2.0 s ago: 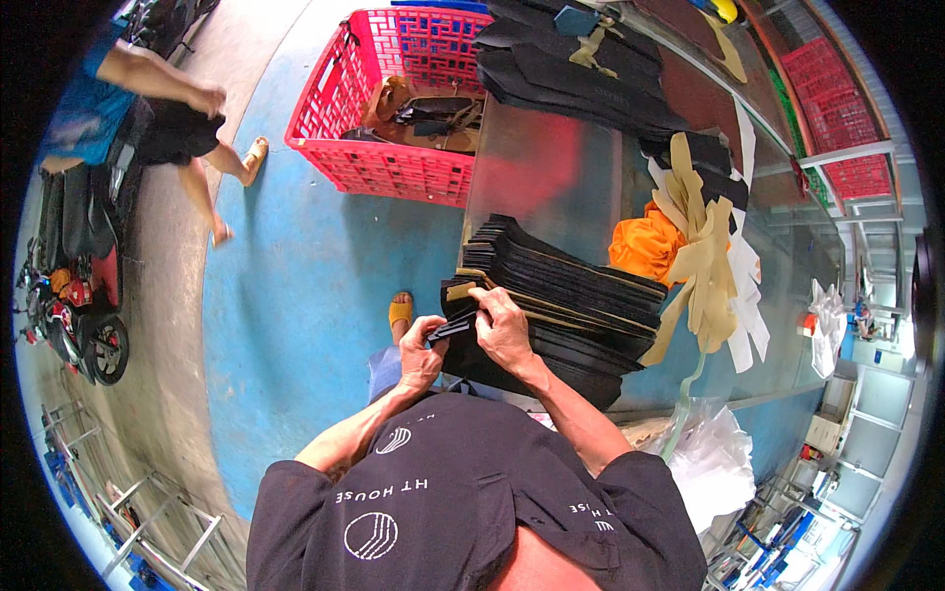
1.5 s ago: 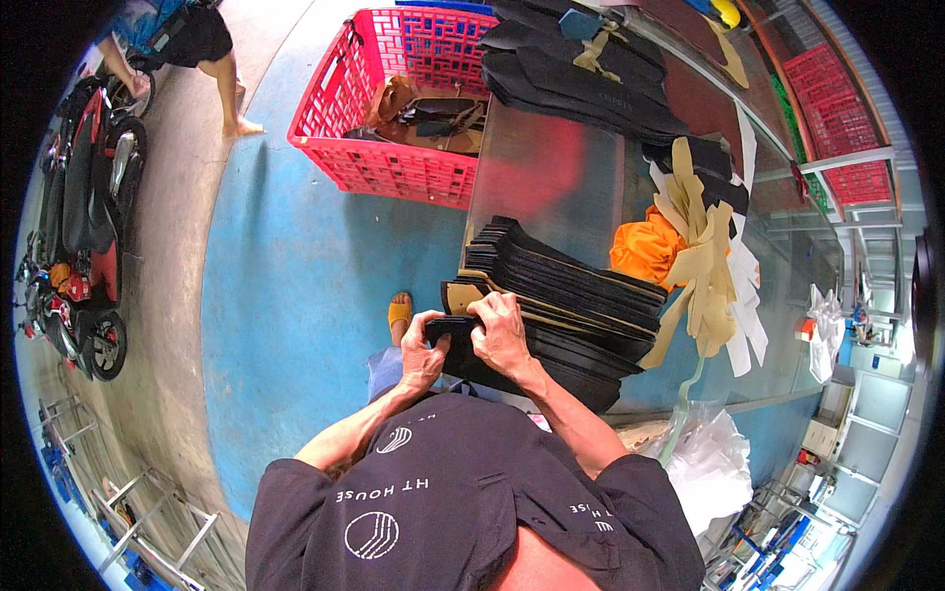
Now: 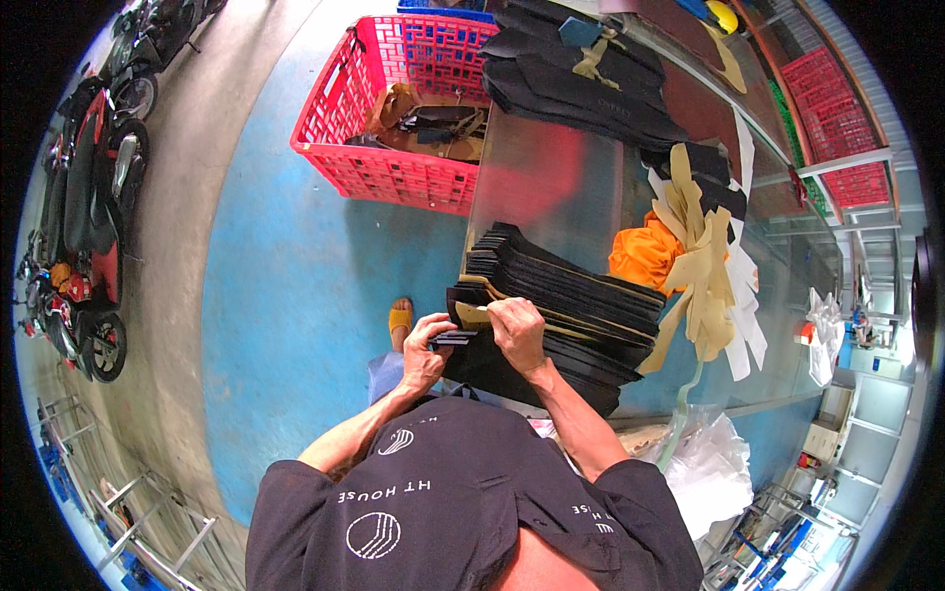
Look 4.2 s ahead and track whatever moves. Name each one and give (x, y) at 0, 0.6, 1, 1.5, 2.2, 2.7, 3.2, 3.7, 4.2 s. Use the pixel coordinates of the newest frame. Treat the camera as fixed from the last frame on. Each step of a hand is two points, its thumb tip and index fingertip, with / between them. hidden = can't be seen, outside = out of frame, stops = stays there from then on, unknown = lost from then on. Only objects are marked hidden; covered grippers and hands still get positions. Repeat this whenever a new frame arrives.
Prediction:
tan paper strip: (549, 327) (547, 322) (601, 305) (752, 257) (711, 279) stops
black fabric strip: hidden hidden (542, 253) (558, 276) (547, 261) (550, 288) (510, 358) (519, 362) (529, 367)
right hand: (492, 314)/(493, 309) (514, 315)/(514, 310) (621, 283)/(622, 271) (817, 204)/(818, 206) (545, 269)/(568, 251) (594, 317)/(595, 313) (514, 356)/(522, 354) (517, 384)/(523, 364) (553, 358)/(566, 345)

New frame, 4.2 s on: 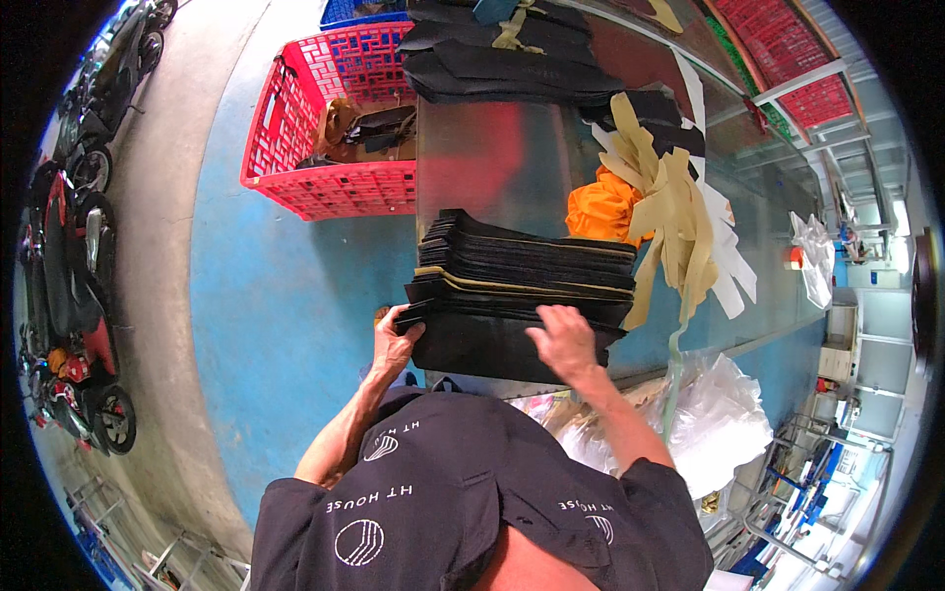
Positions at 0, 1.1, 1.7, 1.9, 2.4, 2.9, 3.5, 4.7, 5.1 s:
tan paper strip: (520, 290) (520, 290) (517, 293) (519, 294) (523, 297) (649, 221) (668, 201) stops
right hand: (530, 332)/(540, 316) (454, 323)/(454, 311) (455, 290)/(458, 285) (454, 293)/(457, 288) (469, 296)/(466, 291) (693, 168)/(693, 167) (641, 132)/(658, 115) (441, 277)/(422, 261) (442, 291)/(436, 286)

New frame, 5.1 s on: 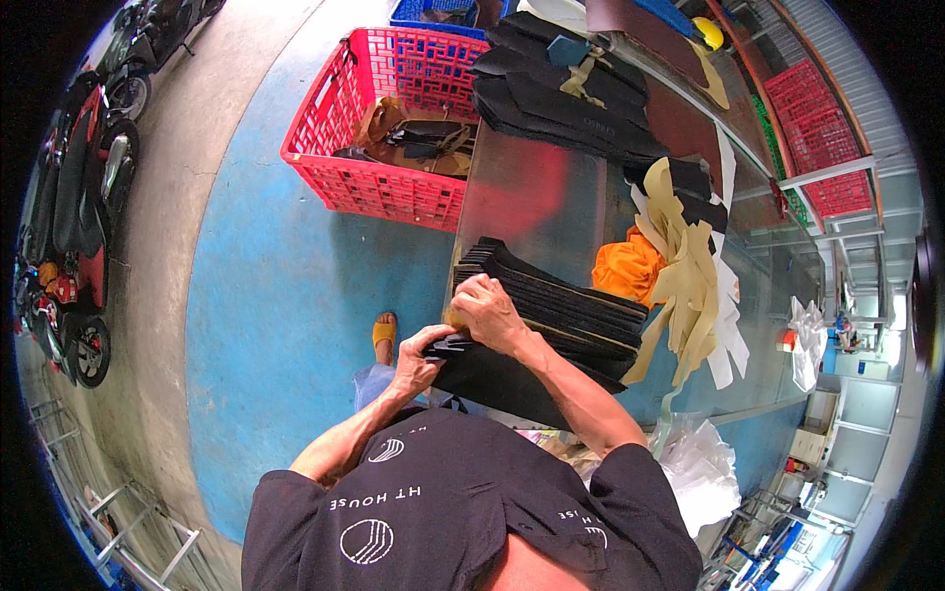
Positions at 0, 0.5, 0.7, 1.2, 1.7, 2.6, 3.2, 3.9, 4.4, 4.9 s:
tan paper strip: (539, 328) (528, 325) (573, 301) (704, 257) (688, 258) (688, 258) hidden hidden hidden hidden
right hand: (464, 314)/(460, 308) (495, 312)/(490, 305) (580, 275)/(575, 267) (773, 225)/(775, 226) (560, 270)/(562, 256) (475, 324)/(476, 314) (479, 329)/(478, 316) (479, 308)/(484, 294) (476, 313)/(480, 303) (495, 314)/(494, 311)

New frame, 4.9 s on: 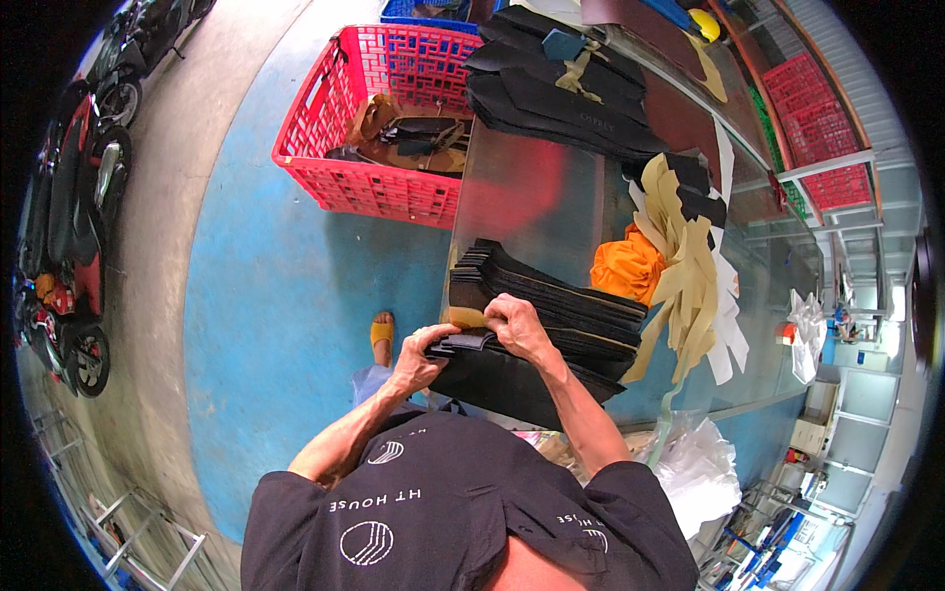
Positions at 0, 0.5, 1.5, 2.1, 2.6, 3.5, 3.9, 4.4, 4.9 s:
tan paper strip: (540, 329) (675, 274) (684, 262) (684, 262) hidden hidden hidden hidden hidden
right hand: (493, 317)/(492, 314) (698, 237)/(701, 235) (479, 308)/(482, 293) (487, 324)/(486, 313) (490, 325)/(488, 315) (489, 326)/(489, 317) (489, 329)/(488, 321) (487, 326)/(486, 308) (477, 303)/(484, 297)

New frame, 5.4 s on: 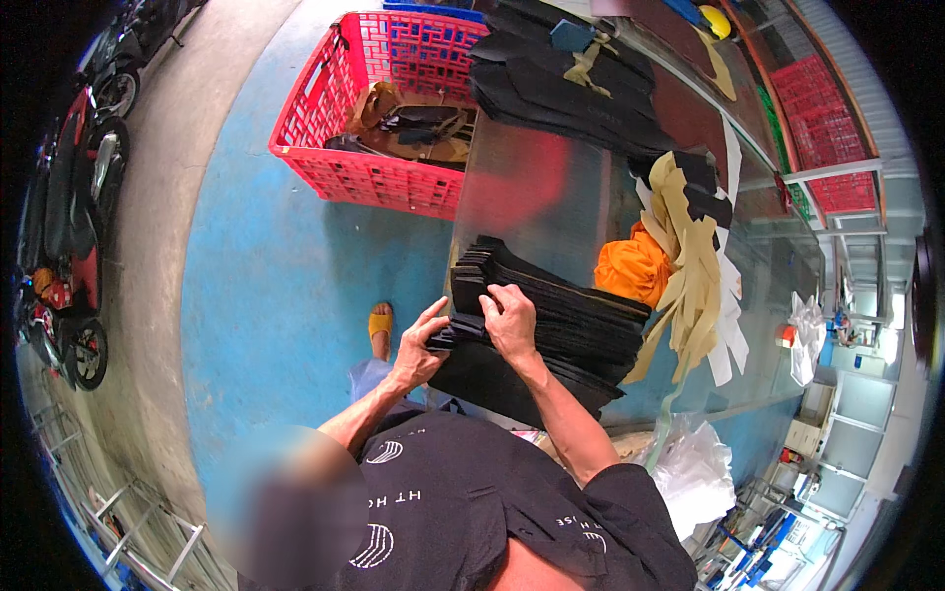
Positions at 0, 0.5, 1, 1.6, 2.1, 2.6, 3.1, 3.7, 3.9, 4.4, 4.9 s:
wide tan paper strip: hidden hidden hidden hidden hidden (526, 308) (526, 308) (534, 314) (532, 312) (538, 314) (564, 297)
right hand: (485, 298)/(490, 289) (489, 319)/(493, 312) (482, 293)/(490, 290) (495, 307)/(495, 304) (493, 313)/(494, 306) (496, 314)/(494, 289) (491, 317)/(487, 309) (479, 304)/(495, 290) (470, 297)/(487, 276) (495, 277)/(494, 272) (545, 252)/(543, 252)

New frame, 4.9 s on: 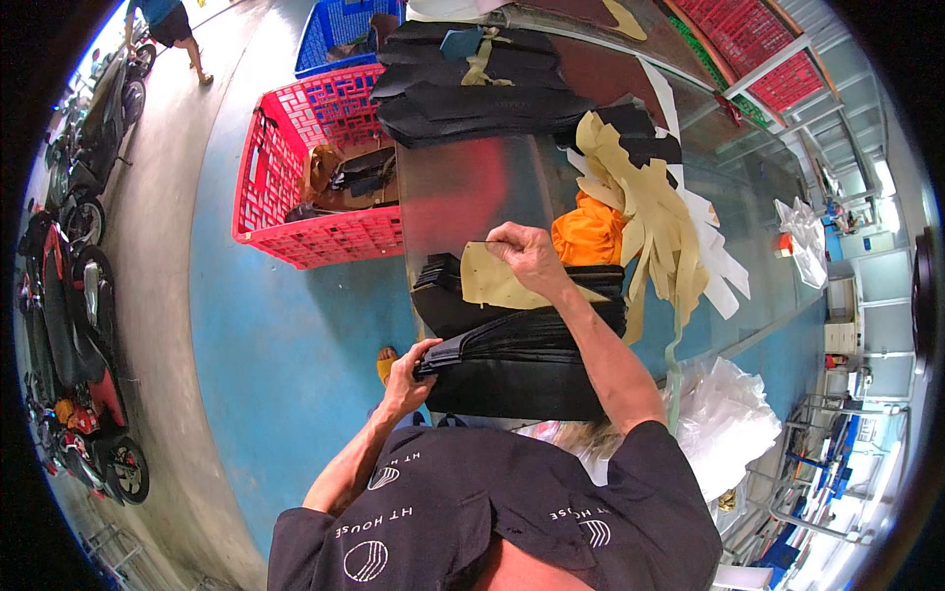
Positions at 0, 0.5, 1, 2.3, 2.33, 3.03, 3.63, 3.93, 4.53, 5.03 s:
stack of black fabric pieces: (517, 372) (512, 373) (515, 369) (517, 349) (518, 348) (533, 292) (519, 310) (519, 318) (562, 232) (469, 396)
wide tan paper strip: (520, 285) (524, 289) (513, 285) (590, 123) stops
black fabric strip: hidden (526, 270) (520, 252) stops
left hand: (431, 376)/(438, 340) (434, 373)/(437, 341) (434, 373)/(438, 340) (478, 314)/(487, 273) (482, 304)/(490, 263) (498, 275)/(491, 258) (477, 254)/(505, 262) (496, 267)/(492, 267) (514, 249)/(534, 230) (497, 393)/(516, 390)
right hand: (487, 250)/(486, 250) (459, 261)/(454, 258) (503, 281)/(508, 270) (508, 358)/(514, 288) (507, 357)/(516, 285) (533, 304)/(549, 257) (507, 276)/(514, 250) (503, 275)/(534, 255) (528, 323)/(583, 269) (477, 425)/(505, 402)

